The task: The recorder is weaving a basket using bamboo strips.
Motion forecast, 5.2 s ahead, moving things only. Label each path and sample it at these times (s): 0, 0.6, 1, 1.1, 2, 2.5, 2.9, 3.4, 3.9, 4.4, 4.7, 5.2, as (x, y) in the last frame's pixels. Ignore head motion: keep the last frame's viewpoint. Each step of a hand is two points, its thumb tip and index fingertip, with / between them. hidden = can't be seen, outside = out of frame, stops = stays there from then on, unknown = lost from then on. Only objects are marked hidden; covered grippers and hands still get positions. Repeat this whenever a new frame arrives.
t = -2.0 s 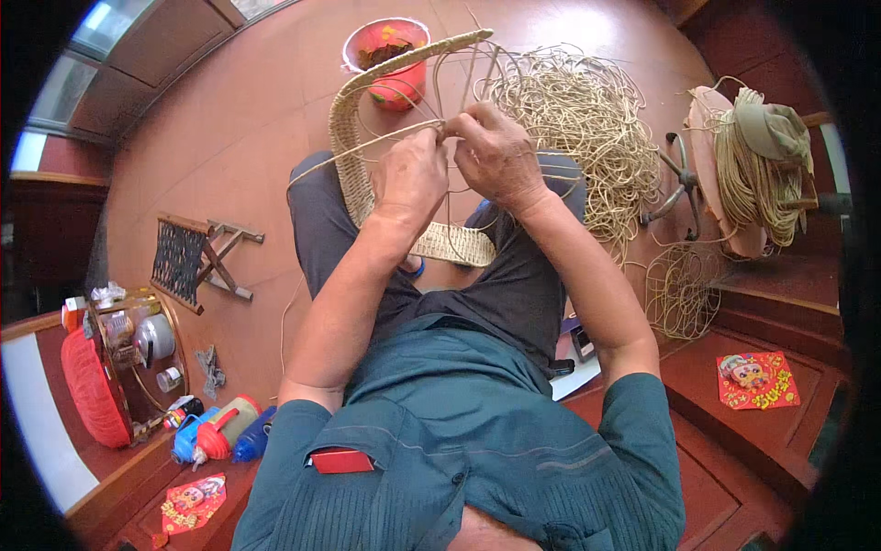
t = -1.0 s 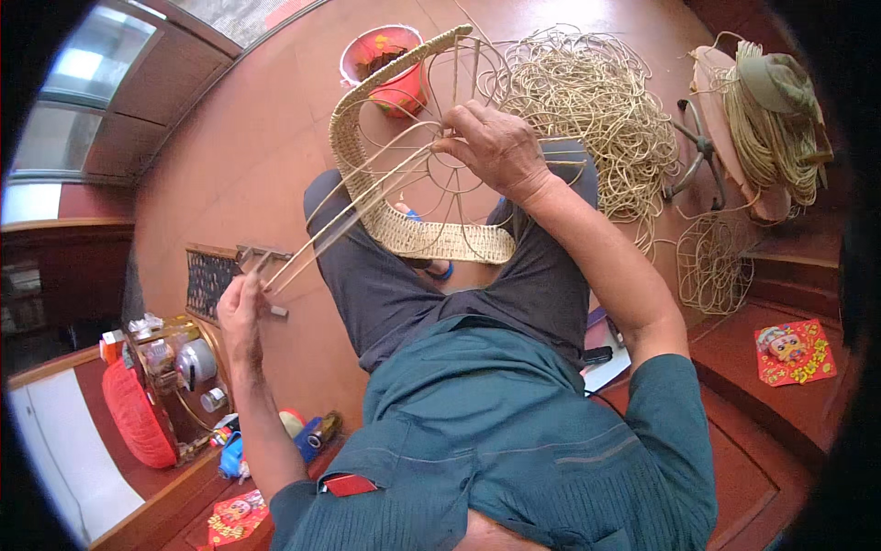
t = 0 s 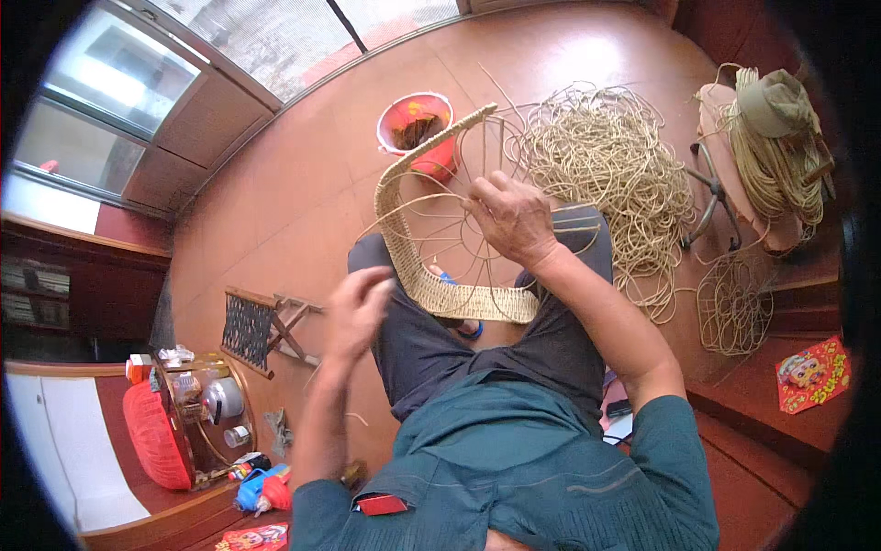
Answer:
partly woven wire-frame basket: (452, 227) (459, 218) (459, 220) (456, 218) (453, 205) (452, 199) (446, 217) (445, 172) (455, 203) (461, 218) stops
long weaving strand: (399, 209) (401, 185) (390, 177) (391, 178) (387, 185) (391, 180) (387, 185) (473, 214) (451, 250) (409, 304) (406, 317) (402, 362)
left hand: (374, 282)/(373, 272) (456, 178)/(456, 178) (448, 195)/(446, 207) (450, 206)/(438, 216) (475, 222)/(464, 227) (467, 222)/(458, 228) (509, 246)/(498, 246) (480, 241)/(472, 241) (437, 300)/(425, 309) (372, 382)/(365, 393) (371, 402)/(362, 408) (373, 421)/(372, 430)
right hand: (463, 203)/(479, 199) (464, 202)/(479, 198) (465, 203)/(480, 199) (467, 203)/(480, 198) (475, 208)/(482, 202) (484, 208)/(474, 196) (482, 211)/(468, 201) (473, 182)/(477, 174) (482, 208)/(484, 204) (484, 211)/(488, 204) (484, 219)/(488, 213) (493, 214)/(492, 205)

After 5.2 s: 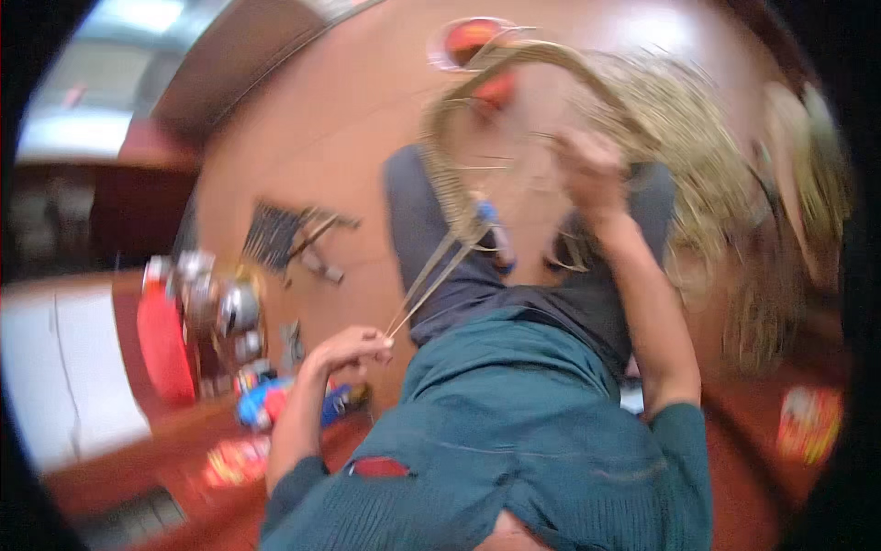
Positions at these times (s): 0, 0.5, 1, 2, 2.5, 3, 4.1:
partly woven wire-frame basket: (520, 145) (518, 153) (485, 175) (456, 128) (482, 136) (486, 136) (484, 118)
long weaving strand: (434, 282) (442, 285) (426, 302) (425, 241) (418, 248) (453, 255) (423, 289)
left hand: (389, 340)/(386, 350) (396, 330)/(399, 338) (370, 280)/(368, 283) (329, 290)/(333, 289) (351, 234)/(351, 226) (471, 126)/(473, 104) (450, 116)/(446, 99)
right hand: (560, 147)/(561, 138) (550, 136)/(551, 127) (525, 164)/(522, 157) (477, 146)/(485, 143) (500, 125)/(505, 121) (505, 118)/(512, 102) (650, 334)/(666, 339)

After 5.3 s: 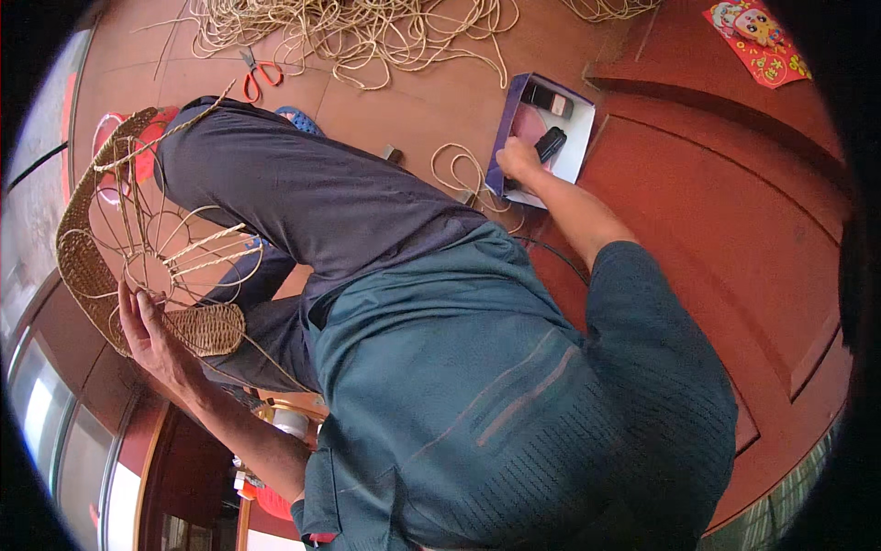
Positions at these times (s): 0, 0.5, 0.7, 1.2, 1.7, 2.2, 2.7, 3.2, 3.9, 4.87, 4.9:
open purple cardboard box: (542, 141) (561, 114) (559, 113) (553, 115) (553, 115) (553, 115) (553, 115) (553, 115) (553, 115) (548, 130) (547, 130)
short coiled strand: (461, 172) (461, 172) (461, 172) (459, 168) (455, 135) (475, 142) (470, 160) (466, 167) hidden hidden hidden
right hand: (500, 152)/(507, 159) (518, 119)/(526, 120) (511, 120)/(521, 114) (477, 191)/(472, 177) (444, 143)/(462, 128) (466, 105)/(467, 100) (469, 159)/(484, 158) (466, 164)/(473, 161) outside/(503, 1) (526, 138)/(531, 139) (526, 136)/(534, 139)

